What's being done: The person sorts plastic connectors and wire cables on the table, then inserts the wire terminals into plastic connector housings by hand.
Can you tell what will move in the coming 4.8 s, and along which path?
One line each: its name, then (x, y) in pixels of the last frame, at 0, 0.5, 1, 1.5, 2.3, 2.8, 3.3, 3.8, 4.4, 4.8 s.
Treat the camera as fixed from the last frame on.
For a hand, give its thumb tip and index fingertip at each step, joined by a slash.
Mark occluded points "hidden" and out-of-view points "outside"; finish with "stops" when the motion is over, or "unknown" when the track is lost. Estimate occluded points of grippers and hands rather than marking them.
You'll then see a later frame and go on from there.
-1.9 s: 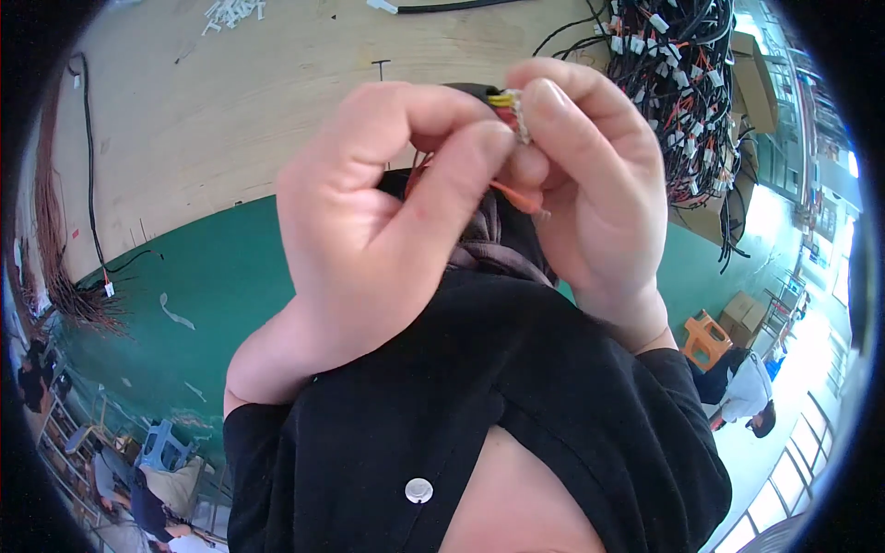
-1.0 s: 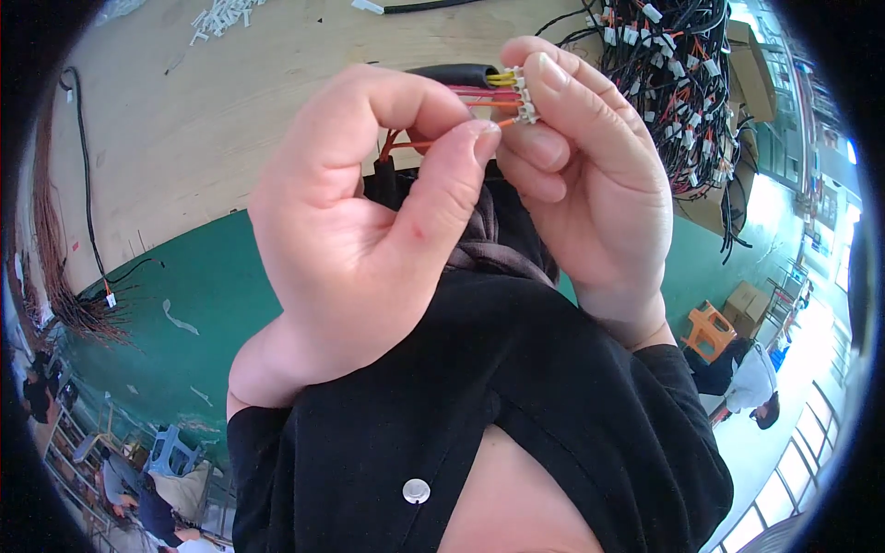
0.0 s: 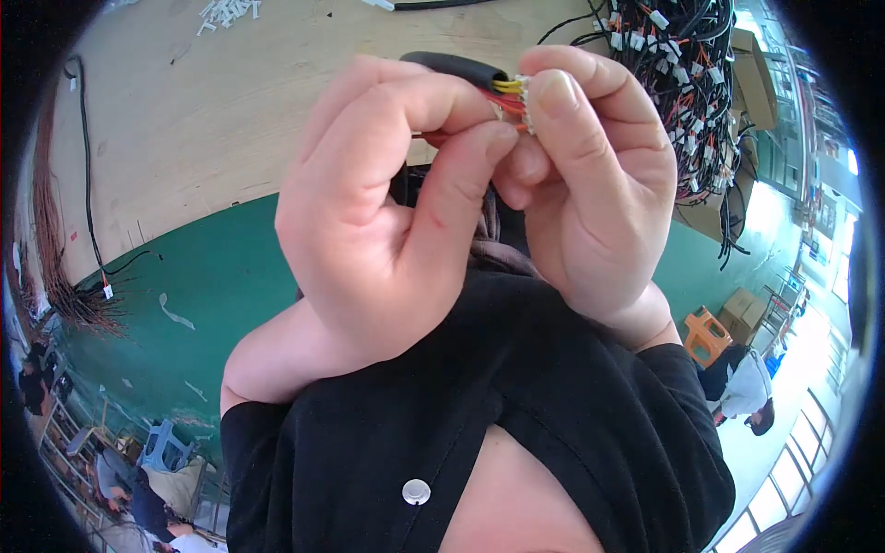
black wire harness with colored leads and white connector: (477, 77) (478, 84) (481, 114) (489, 111) (515, 109) (469, 167) (335, 203) (313, 132) (400, 170) (453, 211)
small white plastic connector clip: hidden hidden hidden hidden hidden hidden hidden hidden (416, 99) (440, 132)
left hand: (475, 137)/(479, 114) (481, 135)/(477, 119) (419, 119)/(460, 128) (479, 130)/(481, 128) (503, 139)/(508, 134) (493, 180)/(462, 118) (345, 118)/(358, 109) (220, 62)/(235, 67) (320, 103)/(343, 84) (376, 129)/(404, 93)
right hand: (570, 81)/(531, 48) (549, 98)/(520, 124) (578, 85)/(530, 111) (549, 119)/(527, 140) (562, 126)/(541, 147) (542, 154)/(550, 156) outside outside (430, 137)/(402, 72) (452, 167)/(442, 97)

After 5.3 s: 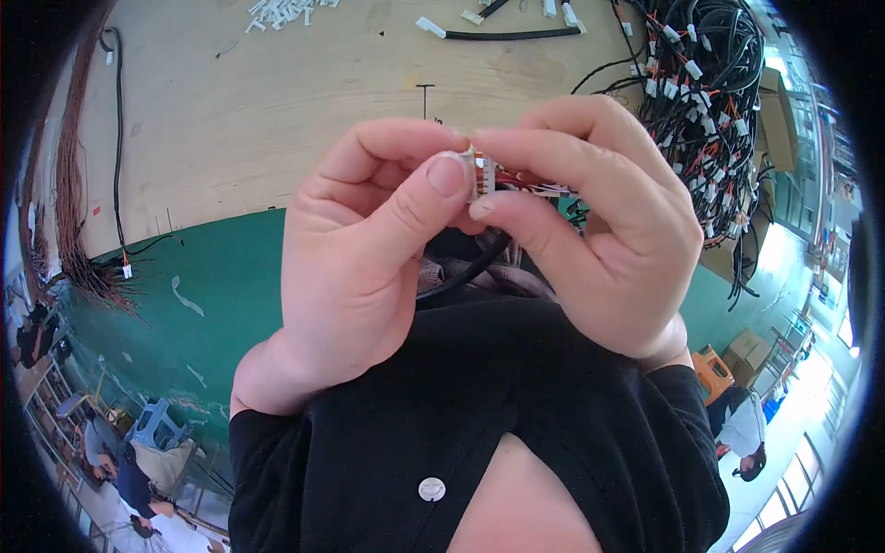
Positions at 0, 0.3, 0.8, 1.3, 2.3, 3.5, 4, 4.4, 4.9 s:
black wire harness with colored leads and white connector: (491, 249) (494, 255) (494, 264) (504, 262) (509, 248) (505, 265) (492, 273) (491, 269) (510, 266)
small white plastic connector clip: (487, 176) (489, 189) (498, 201) (502, 207) hidden hidden hidden hidden hidden
left hand: (431, 167)/(454, 141) (455, 177)/(460, 152) (471, 199)/(469, 174) (484, 196)/(480, 177) (500, 174)/(492, 151) (493, 247)/(485, 205) (500, 260)/(504, 210) (507, 249)/(499, 206) (531, 269)/(525, 205)
right hand: (498, 206)/(502, 147) (511, 215)/(508, 164) (504, 240)/(516, 181) (517, 241)/(531, 189) (539, 188)/(512, 164) (569, 219)/(543, 190) (569, 230)/(547, 213) (575, 245)/(561, 220) (587, 231)/(557, 182)

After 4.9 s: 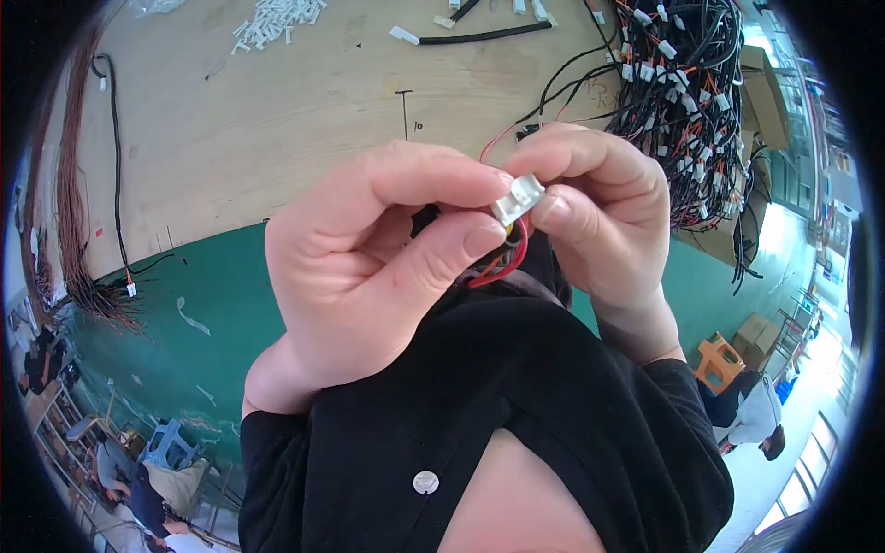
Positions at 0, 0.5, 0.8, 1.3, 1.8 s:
black wire harness with colored leads and white connector: (498, 260) (485, 250) (544, 180) (31, 265) (121, 222)
left hand: (497, 250)/(484, 189) (466, 200)/(474, 161) (456, 289)/(449, 272) unknown
right hand: (550, 208)/(520, 166) (527, 181)/(501, 164) (705, 38)/outside (295, 60)/(272, 9) (450, 118)/(432, 102)

